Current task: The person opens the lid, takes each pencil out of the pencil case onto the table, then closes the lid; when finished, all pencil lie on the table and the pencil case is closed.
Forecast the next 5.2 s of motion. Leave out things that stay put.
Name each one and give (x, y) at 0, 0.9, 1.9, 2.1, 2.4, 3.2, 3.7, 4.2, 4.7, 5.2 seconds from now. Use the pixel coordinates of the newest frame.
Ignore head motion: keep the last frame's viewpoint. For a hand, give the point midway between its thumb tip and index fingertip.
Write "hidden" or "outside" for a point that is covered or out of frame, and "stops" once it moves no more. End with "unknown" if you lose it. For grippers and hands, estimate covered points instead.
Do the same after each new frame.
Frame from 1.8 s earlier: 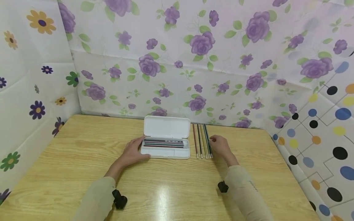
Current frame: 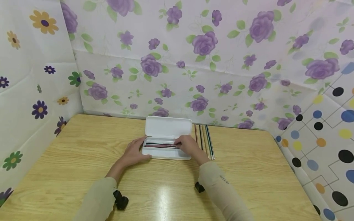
red and black pencil: (165, 144) (170, 131) (207, 128) (212, 129) (216, 136) (217, 143) stops
right hand: (173, 145) (177, 138) (205, 135) (210, 136) (213, 140) (213, 145) (213, 143) (203, 139) (185, 141) (174, 143)

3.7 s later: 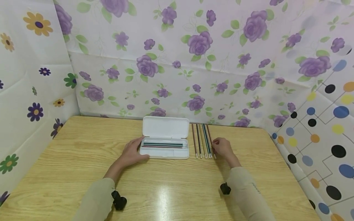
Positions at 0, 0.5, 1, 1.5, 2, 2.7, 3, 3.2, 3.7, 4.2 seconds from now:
dark green pencil: (164, 144) (164, 144) (164, 144) (164, 144) (163, 142) (163, 138) (170, 131) (178, 129) (196, 128) (212, 132)
right hand: (210, 142) (200, 138) (182, 140) (171, 142) (170, 144) (172, 142) (176, 139) (181, 138) (196, 136) (210, 136)

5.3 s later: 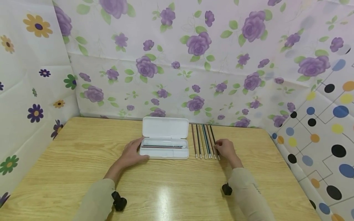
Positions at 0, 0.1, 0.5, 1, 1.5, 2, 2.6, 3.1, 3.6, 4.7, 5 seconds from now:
light green pencil: (164, 145) (164, 145) (164, 145) (164, 145) (164, 145) (164, 145) (163, 145) (162, 143) (177, 129) (219, 139) (220, 142)
right hand: (212, 143) (212, 143) (212, 142) (205, 137) (184, 140) (172, 144) (171, 145) (171, 144) (183, 136) (217, 142) (218, 146)

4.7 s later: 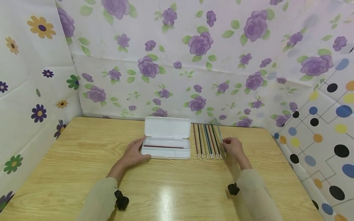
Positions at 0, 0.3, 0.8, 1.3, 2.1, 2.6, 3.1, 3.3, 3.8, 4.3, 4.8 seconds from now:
red pencil: (164, 147) (164, 147) (164, 147) (164, 147) (164, 147) (164, 147) (163, 144) (163, 143) (163, 141) (171, 133) (192, 122)
right hand: (219, 141) (220, 146) (219, 144) (224, 144) (188, 141) (174, 144) (172, 145) (172, 145) (172, 143) (181, 137) (198, 131)

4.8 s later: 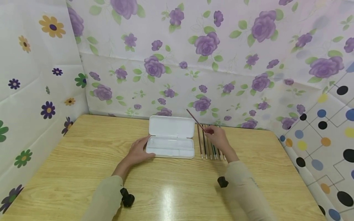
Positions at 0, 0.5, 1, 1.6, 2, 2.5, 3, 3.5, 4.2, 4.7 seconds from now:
red pencil: (197, 122) (218, 124) (227, 139) (229, 143) stops
right hand: (202, 132) (218, 133) (226, 144) (226, 147) (227, 144) (212, 138) (190, 139) (175, 146) stops

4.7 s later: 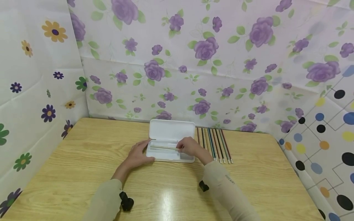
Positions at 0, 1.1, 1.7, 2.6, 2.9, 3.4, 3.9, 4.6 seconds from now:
white and yellow pencil: (168, 148) (206, 127) (229, 137) (232, 146) (232, 147) (231, 144) (230, 141) (230, 141)
right hand: (176, 149) (206, 133) (225, 137) (229, 148) (229, 147) (216, 132) (195, 121) (189, 129)

